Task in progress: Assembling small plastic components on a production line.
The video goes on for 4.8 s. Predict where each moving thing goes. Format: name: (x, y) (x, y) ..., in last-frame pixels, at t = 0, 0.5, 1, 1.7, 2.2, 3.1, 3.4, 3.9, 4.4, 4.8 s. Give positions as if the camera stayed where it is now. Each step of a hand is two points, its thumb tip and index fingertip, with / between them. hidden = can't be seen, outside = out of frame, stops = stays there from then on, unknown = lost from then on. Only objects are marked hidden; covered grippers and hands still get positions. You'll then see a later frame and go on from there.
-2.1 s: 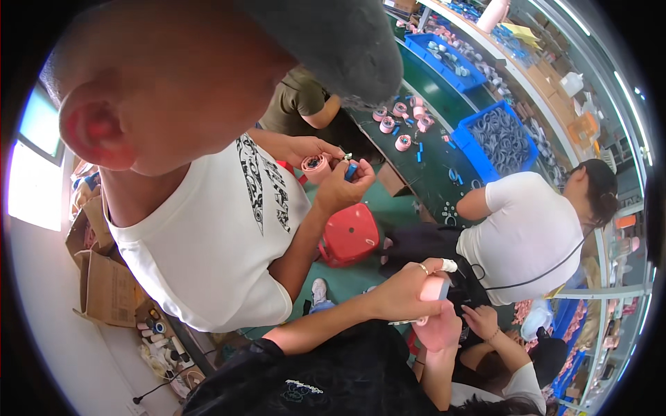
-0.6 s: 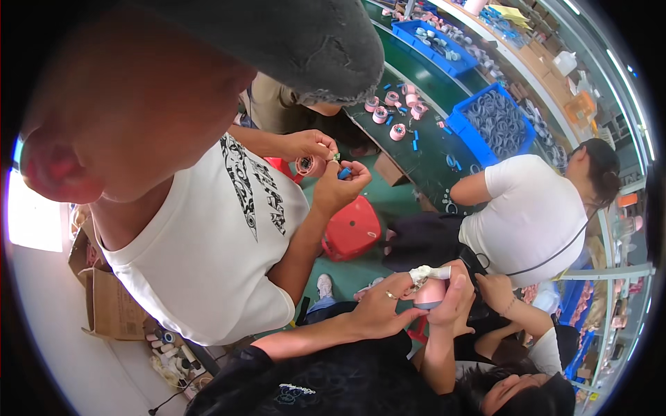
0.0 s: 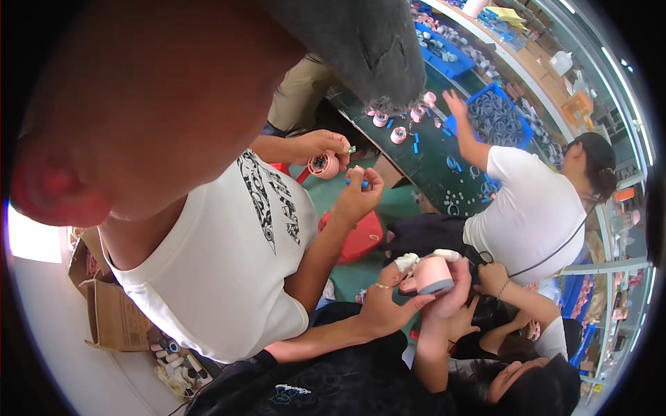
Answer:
pink plastic housing with grey ring: (432, 276) (412, 246) (416, 217) (423, 233) (411, 218) (413, 186) (414, 183) (429, 230) (415, 257) (413, 246)
left hand: (428, 303)/(411, 260) (419, 272)/(384, 225) (423, 240)/(388, 192) (423, 253)/(402, 213) (389, 215)/(401, 215) (394, 184)/(396, 181) (417, 185)/(402, 169) (430, 221)/(420, 211) (425, 266)/(413, 232) (402, 234)/(408, 231)
right hand: (469, 262)/(441, 258) (432, 217)/(410, 224) (423, 191)/(411, 201) (452, 206)/(417, 211) (408, 232)/(419, 203) (424, 186)/(418, 175) (434, 185)/(420, 180) (442, 235)/(437, 214) (439, 260)/(427, 235) (430, 250)/(420, 229)

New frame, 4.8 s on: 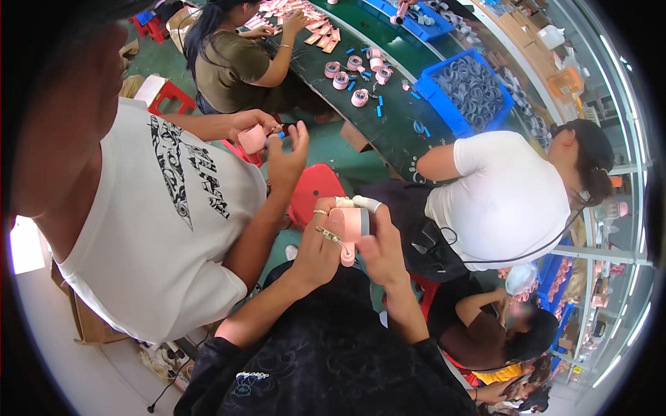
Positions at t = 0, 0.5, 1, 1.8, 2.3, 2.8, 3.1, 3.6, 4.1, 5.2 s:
pink plastic housing with grey ring: (350, 224) (370, 197) (372, 231) (371, 240) (365, 236) (356, 251) (349, 270) (342, 274) hidden (350, 270)
small blue battery: (427, 131) (427, 131) (427, 131) (427, 131) (427, 131) (422, 112) (408, 114) (391, 249) (369, 264) hidden
left hand: (333, 211)/(346, 205) (358, 203)/(360, 184) (363, 225)/(368, 216) (364, 233)/(369, 228) (361, 229)/(365, 223) (353, 238)/(357, 229) (340, 247)/(349, 240) (351, 244)/(349, 222) (384, 288)/(385, 284) (368, 241)/(370, 230)
right hand: (367, 230)/(362, 204) (367, 208)/(379, 194) (398, 170)/(396, 165) (406, 134)/(413, 137) (421, 137)/(425, 140) (419, 114)/(425, 113) (410, 113)/(418, 112) (388, 247)/(404, 243) (380, 294)/(386, 268) (377, 247)/(378, 241)

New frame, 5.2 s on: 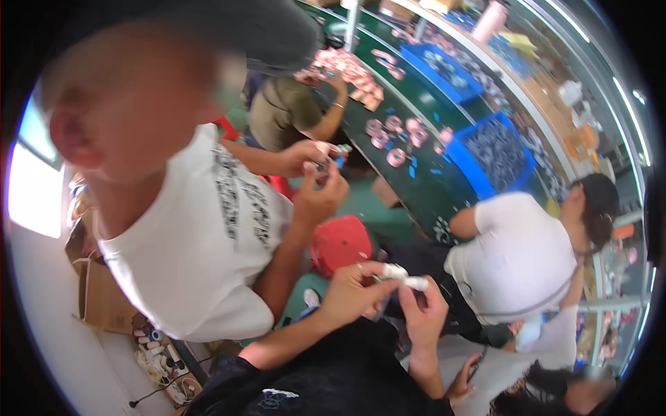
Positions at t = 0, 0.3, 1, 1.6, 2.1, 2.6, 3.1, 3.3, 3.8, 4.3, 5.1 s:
pink plastic housing with grey ring: (375, 307) (374, 294) (381, 307) (376, 311) (374, 312) (375, 306) (392, 247) (395, 220) (407, 171) (422, 165) (418, 158)
small blue battery: hidden hidden hidden hidden hidden hidden (411, 267) (411, 236) (416, 184) (427, 175) (409, 166)
left hand: (394, 282)/(397, 274) (388, 273)/(388, 260) (383, 269)/(389, 262) (389, 278)/(393, 274) (389, 281)/(390, 278) (377, 266)/(389, 257) (367, 296)/(366, 273) (366, 307)/(370, 293) (367, 286)/(367, 279) (377, 261)/(374, 256) (373, 260)/(369, 256)
right hand: (401, 288)/(403, 284) (397, 280)/(400, 274) (400, 282)/(402, 279) (400, 288)/(402, 285) (398, 287)/(399, 284) (404, 279)/(402, 276) (425, 241)/(421, 238) (419, 211)/(415, 211) (426, 166)/(425, 166) (436, 159)/(434, 161) (429, 143)/(431, 144)

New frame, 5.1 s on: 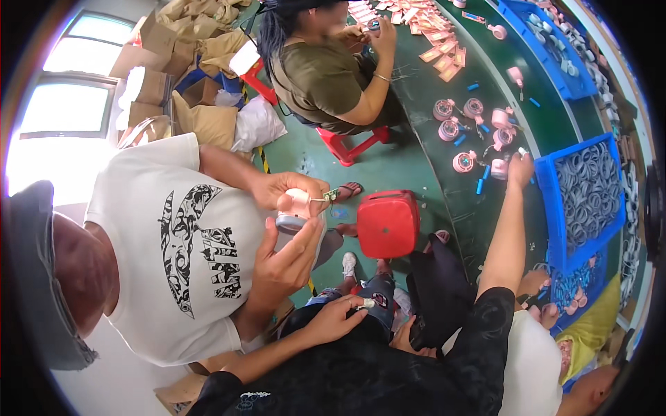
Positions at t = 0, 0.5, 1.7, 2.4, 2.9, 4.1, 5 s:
left hand: (366, 314)/(369, 304) (360, 334)/(366, 322) (333, 370)/(344, 362) (338, 372)/(349, 365) (341, 373)/(353, 365) (342, 370)/(353, 363) (345, 368)/(357, 361)
right hand: (519, 152)/(521, 153) (487, 173)/(485, 166) (371, 316)/(375, 307) (367, 328)/(372, 320) stops

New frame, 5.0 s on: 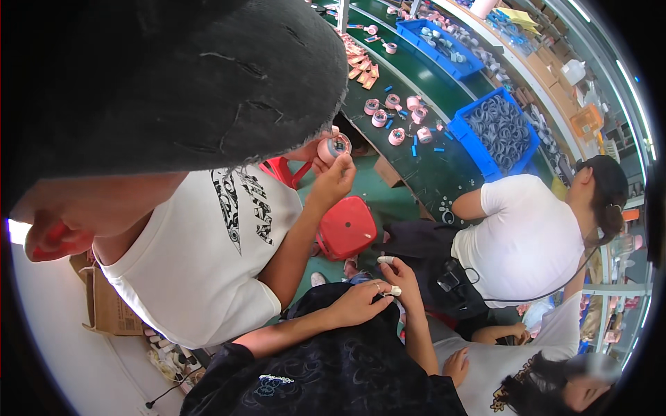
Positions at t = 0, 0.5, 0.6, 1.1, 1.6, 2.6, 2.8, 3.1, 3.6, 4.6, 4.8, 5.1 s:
pink plastic housing with wired battery: (334, 149) (334, 149) (334, 149) (331, 158) (379, 159) (407, 200) (410, 202) (408, 212) (410, 218) (404, 216) (405, 222) (404, 226)
left hand: (390, 300)/(395, 291) (388, 297)/(392, 287) (387, 294)/(390, 284) (374, 271)/(377, 262) (334, 196)/(327, 177) (368, 221)/(366, 182) (340, 197)/(336, 176) (393, 229)/(391, 190) (396, 250)/(400, 202) (382, 237)/(393, 221) (379, 238)/(395, 249) (398, 260)/(367, 214)
right hand: (383, 265)/(381, 261) (384, 249)/(382, 243) (379, 224)/(379, 215) (331, 161)/(336, 154) (374, 198)/(394, 154) (407, 231)/(419, 188) (409, 232)/(425, 187) (413, 244)/(426, 195) (408, 250)/(422, 198) (409, 237)/(417, 193) (411, 246)/(413, 199) (411, 248)/(420, 198)

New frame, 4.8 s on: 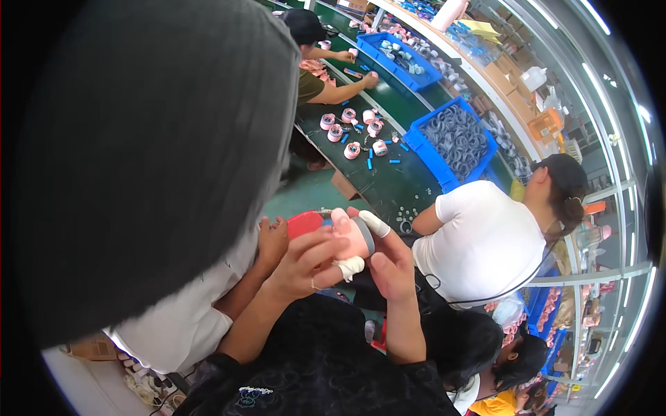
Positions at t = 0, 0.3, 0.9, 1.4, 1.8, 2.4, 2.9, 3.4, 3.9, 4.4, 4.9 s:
pink plastic housing with wired battery: (353, 238) (352, 243) (354, 246) (363, 255) (364, 242) (352, 222) (346, 207) (331, 210) (315, 202) (314, 206) (324, 221)
left hand: (334, 253)/(349, 263) (353, 274)/(319, 230) (355, 234)/(352, 227) (357, 241)/(358, 235) (358, 237)/(354, 223) (351, 224)/(347, 212) (341, 218)/(335, 211) (321, 195)/(334, 211) (301, 184)/(327, 194) (295, 184)/(322, 203) (310, 191)/(316, 199)
right hand: (364, 259)/(364, 213) (365, 261)/(372, 212) (371, 242)/(370, 233) (379, 254)/(380, 236) (387, 225)/(373, 230) (357, 229)/(364, 206) (344, 215)/(348, 210) (325, 211)/(336, 201) (334, 206)/(341, 183) (341, 208)/(341, 192) (327, 244)/(333, 202)

